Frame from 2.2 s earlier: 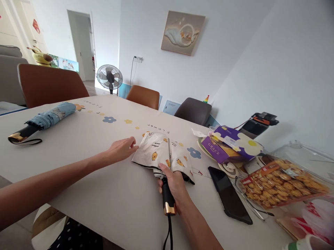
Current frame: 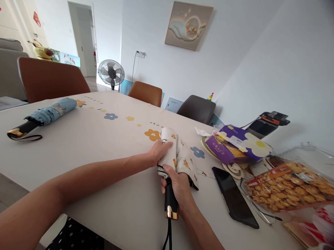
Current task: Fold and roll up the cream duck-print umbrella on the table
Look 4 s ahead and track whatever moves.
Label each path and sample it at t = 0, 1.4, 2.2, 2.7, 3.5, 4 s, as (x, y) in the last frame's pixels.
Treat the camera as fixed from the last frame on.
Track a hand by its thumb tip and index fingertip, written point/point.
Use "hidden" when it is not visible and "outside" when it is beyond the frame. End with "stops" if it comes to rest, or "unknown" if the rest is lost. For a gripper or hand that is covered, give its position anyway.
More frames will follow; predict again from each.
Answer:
left hand: (173, 143)/(169, 146) (175, 143)/(173, 146) (168, 143)/(165, 139) stops

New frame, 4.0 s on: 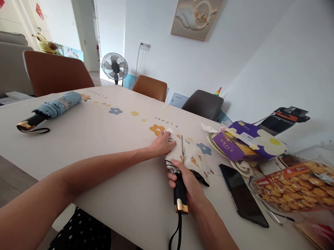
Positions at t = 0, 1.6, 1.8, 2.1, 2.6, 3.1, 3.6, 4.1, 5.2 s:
cream duck-print umbrella: (177, 162) (174, 161) (174, 159) (176, 162) (174, 165) (181, 162) (175, 157) (183, 155) (191, 156)
left hand: (173, 142)/(171, 135) (179, 139)/(175, 138) (179, 137)/(176, 136) (174, 139)/(170, 134) (198, 168)/(207, 173) (190, 129)/(193, 126) (150, 143)/(151, 144) (149, 131)/(153, 134) (195, 138)/(199, 150)
right hand: (171, 158)/(174, 164) (166, 161)/(166, 168) (168, 160)/(164, 163) (169, 161)/(171, 167) (170, 163)/(170, 165) (170, 163)/(173, 165) (183, 155)/(176, 163) (179, 157)/(180, 162) (187, 157)/(186, 165)

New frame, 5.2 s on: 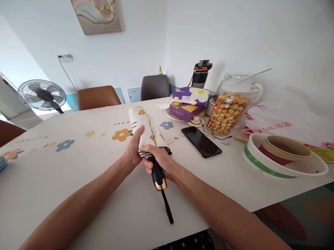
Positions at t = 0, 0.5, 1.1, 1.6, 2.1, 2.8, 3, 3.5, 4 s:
cream duck-print umbrella: (147, 142) (145, 137) (150, 138) (143, 145) (145, 145) (147, 150) (148, 150) (148, 150) (147, 144)
left hand: (142, 127)/(153, 132) (133, 124)/(142, 130) (149, 128)/(148, 129) (144, 131)/(146, 132) (146, 131)/(144, 132) unknown
right hand: (141, 147)/(145, 153) (141, 148)/(147, 154) (142, 152)/(145, 153) (135, 152)/(136, 146) (136, 159)/(139, 156) (135, 156)/(140, 155) (134, 158)/(140, 156) (137, 157)/(141, 156) (138, 152)/(141, 153)

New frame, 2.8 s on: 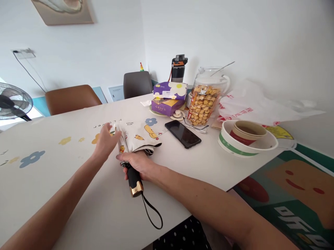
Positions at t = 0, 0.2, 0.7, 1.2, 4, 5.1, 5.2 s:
cream duck-print umbrella: (129, 149) (130, 149) (131, 149) (128, 144) (113, 152) (130, 149) (130, 149)
right hand: (116, 158)/(122, 156) (115, 160)/(123, 157) (119, 159)/(123, 157) (118, 153)/(123, 154) (108, 171)/(115, 168) (118, 161)/(123, 158) (119, 160)/(123, 157)

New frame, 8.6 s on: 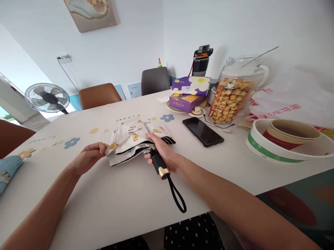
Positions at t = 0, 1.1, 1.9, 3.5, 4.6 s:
cream duck-print umbrella: (144, 141) (144, 140) (146, 138) (142, 141) (141, 149)
left hand: (105, 151)/(100, 153) (118, 140)/(108, 146) (127, 136)/(124, 129) (132, 121)/(135, 122) (163, 141)/(169, 141)
right hand: (145, 134)/(145, 142) (147, 132)/(147, 140) (139, 141)/(144, 145) (135, 149)/(136, 149) (136, 154)/(138, 154)

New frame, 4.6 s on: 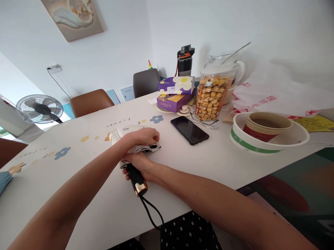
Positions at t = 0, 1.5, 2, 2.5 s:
cream duck-print umbrella: (127, 153) (127, 147) stops
left hand: (150, 142)/(157, 142) (88, 164)/(88, 161) (90, 161)/(95, 160) unknown
right hand: (121, 159)/(124, 158) (123, 146)/(129, 152) (121, 151)/(128, 152) (122, 154)/(126, 156)

